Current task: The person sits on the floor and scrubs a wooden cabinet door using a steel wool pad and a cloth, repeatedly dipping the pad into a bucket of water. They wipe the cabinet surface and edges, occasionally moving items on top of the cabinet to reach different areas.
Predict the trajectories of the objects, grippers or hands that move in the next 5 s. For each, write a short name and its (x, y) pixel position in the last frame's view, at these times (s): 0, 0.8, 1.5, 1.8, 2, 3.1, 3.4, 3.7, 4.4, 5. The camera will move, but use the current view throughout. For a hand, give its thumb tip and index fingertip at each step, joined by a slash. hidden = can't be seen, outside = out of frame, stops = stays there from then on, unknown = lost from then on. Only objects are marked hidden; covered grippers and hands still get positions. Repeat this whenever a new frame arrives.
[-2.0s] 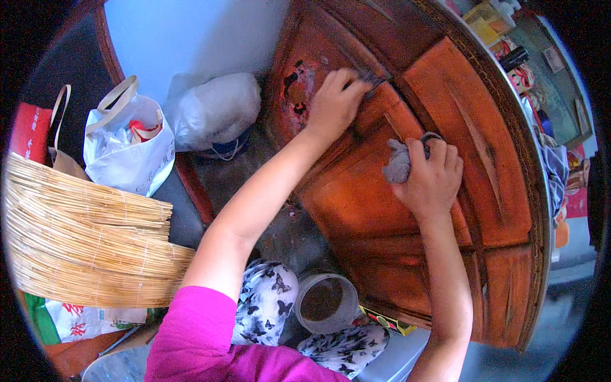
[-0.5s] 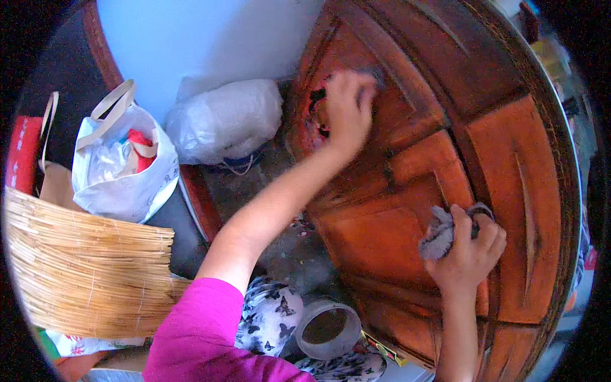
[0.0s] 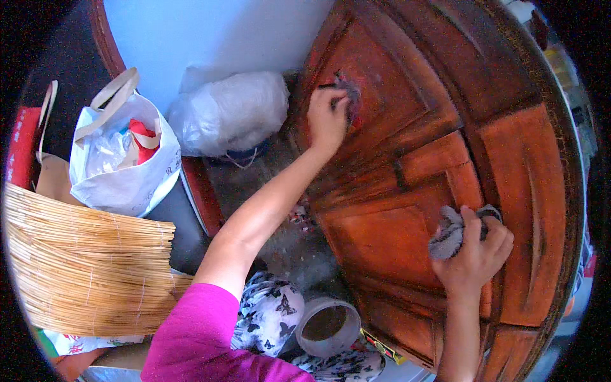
steel wool pad: (344, 94) (332, 98) (323, 79) (364, 101) (322, 101) (354, 85) (362, 82) (347, 72) (338, 64) (336, 61)
grey cleaning cloth: (448, 234) (450, 222) (451, 224) (455, 230) (450, 222) (444, 224) (444, 226) (441, 223) (436, 218) (434, 222)
left hand: (345, 99)/(342, 93) (332, 101)/(332, 99) (323, 86)/(321, 81) (358, 105)/(356, 99) (329, 102)/(327, 97) (351, 91)/(347, 85) (348, 77)/(344, 74) (346, 73)/(342, 72) (342, 64)/(337, 61) (339, 67)/(337, 65)
right hand: (453, 228)/(471, 210) (446, 213)/(466, 193) (450, 218)/(468, 198) (455, 221)/(472, 202) (450, 213)/(467, 194) (446, 217)/(464, 201) (445, 217)/(462, 202) (441, 221)/(459, 202) (438, 215)/(457, 198) (437, 221)/(457, 203)

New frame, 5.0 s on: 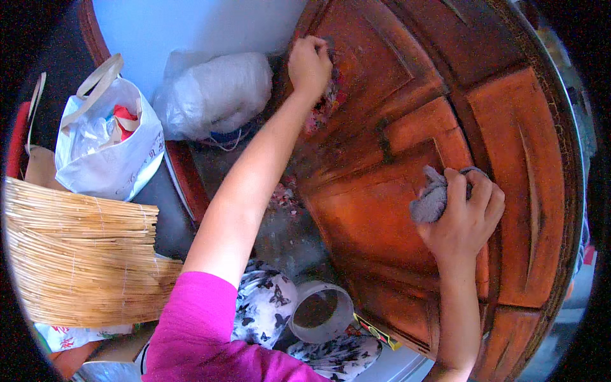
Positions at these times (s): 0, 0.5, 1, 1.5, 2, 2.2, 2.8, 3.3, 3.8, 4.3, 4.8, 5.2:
steel wool pad: (327, 48) (321, 40) (329, 63) (346, 99) (336, 80) (316, 107) (345, 87) (336, 99) (310, 103) (308, 106) stops
grey cleaning cloth: (431, 197) (427, 186) (430, 185) (432, 191) (427, 186) (423, 183) (423, 176) (424, 180) (418, 180) (419, 178) (418, 172) (420, 172)
left hand: (330, 54)/(327, 51) (322, 41)/(320, 42) (325, 66)/(322, 64) (336, 94)/(332, 91) (331, 89)/(329, 84) (319, 107)/(317, 103) (333, 94)/(330, 90) (330, 106)/(330, 101) (321, 101)/(309, 104) (291, 134)/(284, 134) (307, 98)/(298, 100) (316, 91)/(307, 91)
right hand: (434, 197)/(453, 175) (429, 192)/(447, 167) (432, 182)/(448, 160) (436, 189)/(452, 167) (430, 187)/(448, 164) (428, 185)/(447, 164) (423, 177)/(442, 156) (427, 176)/(442, 151) (425, 182)/(437, 156) (425, 176)/(437, 152) (424, 171)/(435, 148) (425, 171)/(437, 147)

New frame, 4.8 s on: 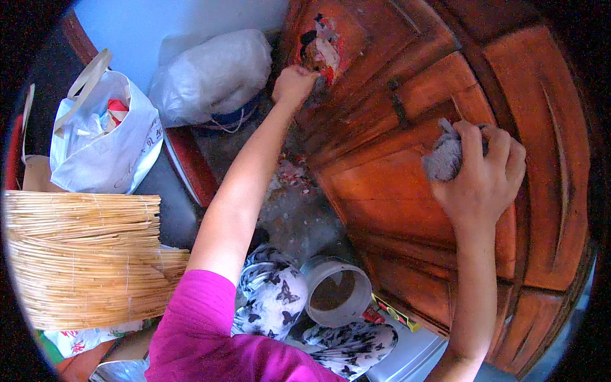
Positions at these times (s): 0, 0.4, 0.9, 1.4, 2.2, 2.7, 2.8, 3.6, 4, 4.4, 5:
steel wool pad: (316, 84) (315, 83) (313, 82) (311, 81) (335, 131) (299, 134) (310, 141) (338, 288) (283, 268) (309, 298) (363, 264)
grey cleaning cloth: (443, 156) (445, 156) (445, 158) (442, 153) (413, 120) (442, 188) (446, 199) (569, 155) hidden (554, 103) (563, 201)
left hand: (316, 73)/(307, 76) (325, 65)/(316, 66) (329, 80)/(318, 81) (323, 86)/(309, 80) (331, 113)/(329, 109) (319, 137)/(314, 126) (320, 147)/(315, 136) (320, 262)/(337, 249) (246, 244)/(268, 224) (274, 257)/(294, 232) (345, 227)/(343, 210)
right hand: (450, 154)/(463, 127) (451, 155)/(466, 127) (450, 155)/(466, 129) (449, 150)/(463, 129) (416, 127)/(435, 108) (441, 186)/(462, 164) (444, 203)/(457, 177) (561, 165)/(573, 111) unknown

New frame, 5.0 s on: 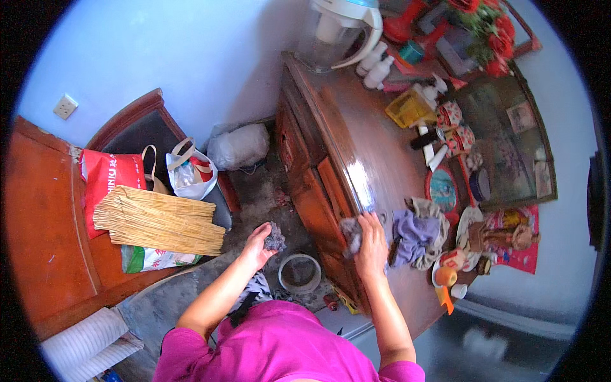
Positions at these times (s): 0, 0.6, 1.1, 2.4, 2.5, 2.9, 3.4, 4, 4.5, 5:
steel wool pad: (274, 238) (248, 210) (246, 206) (325, 87) (330, 90) (318, 99) (245, 162) (245, 169) (264, 156) (302, 99)
grey cleaning cloth: (352, 234) (285, 72) (305, 101) (364, 67) (370, 70) (361, 97) (279, 59) (290, 75) (320, 88) (343, 108)
clear soy milk maker with white and blue lid: (337, 29) (337, 29) (337, 29) (344, 20) (350, 22) (351, 30) stops
left hand: (268, 225)/(272, 222) (239, 199)/(244, 199) (239, 197)/(243, 196) (331, 68)/(315, 57) (332, 69)/(314, 57) (320, 77)/(308, 65) (242, 145)/(247, 134) (241, 149)/(251, 146) (261, 146)/(263, 141) (306, 101)/(302, 95)
right hand: (364, 239)/(363, 217) (292, 72)/(284, 59) (323, 108)/(311, 83) (370, 58)/(387, 41) (372, 58)/(389, 42) (363, 95)/(378, 86) (290, 56)/(284, 46) (307, 89)/(297, 74) (327, 98)/(330, 81) (345, 112)/(352, 99)

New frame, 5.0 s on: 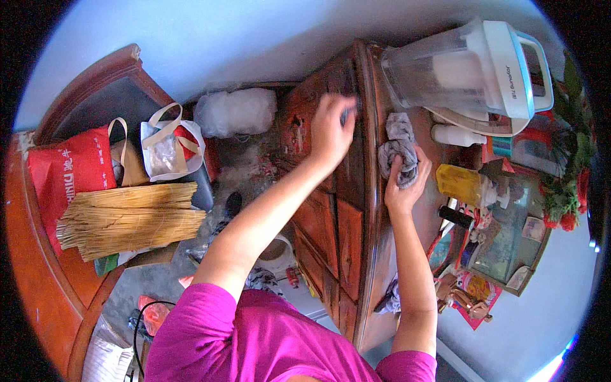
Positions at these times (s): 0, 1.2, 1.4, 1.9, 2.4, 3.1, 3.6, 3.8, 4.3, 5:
steel wool pad: (349, 109) (345, 88) (345, 89) (336, 92) (334, 95) (341, 96) (322, 67) (344, 88) (340, 55) (343, 57)
left hand: (352, 113)/(351, 104) (347, 90)/(348, 85) (345, 92)/(345, 87) (336, 93)/(331, 89) (333, 97)/(328, 94) (339, 88)/(337, 86) (326, 68)/(323, 66) (341, 82)/(338, 78) (339, 55)/(340, 50) (346, 57)/(345, 52)

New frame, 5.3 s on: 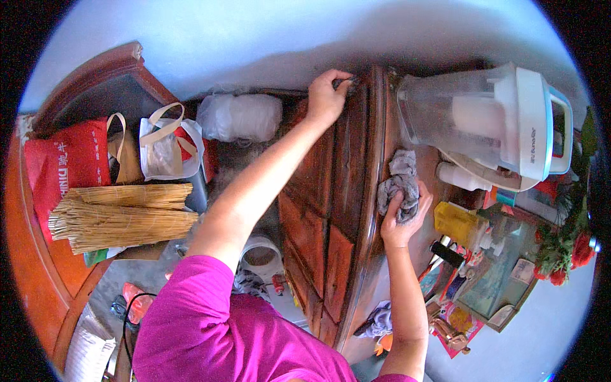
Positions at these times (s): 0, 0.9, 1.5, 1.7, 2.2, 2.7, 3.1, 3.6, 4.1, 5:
steel wool pad: (347, 85) (358, 113) (349, 169) (346, 120) (346, 198) (350, 205) (351, 158) (333, 215) (343, 203) (339, 188)
grey cleaning cloth: (399, 185) (399, 183) (400, 184) (399, 182) (402, 178) (397, 224) (400, 219) (401, 192) (411, 182) (398, 224)
left hand: (344, 84)/(343, 80) (359, 113)/(358, 112) (351, 168)/(350, 164) (346, 127)/(345, 122) (345, 193)/(344, 189) (350, 208)/(354, 201) (347, 161)/(349, 152) (337, 208)/(336, 197) (339, 220)/(339, 188) (340, 193)/(340, 178)
right hand: (397, 191)/(416, 180) (398, 189)/(417, 179) (400, 188)/(416, 179) (398, 186)/(416, 177) (401, 183)/(420, 174) (393, 231)/(412, 225) (398, 227)/(417, 220) (404, 202)/(421, 193) (397, 185)/(423, 177) (396, 231)/(413, 224)

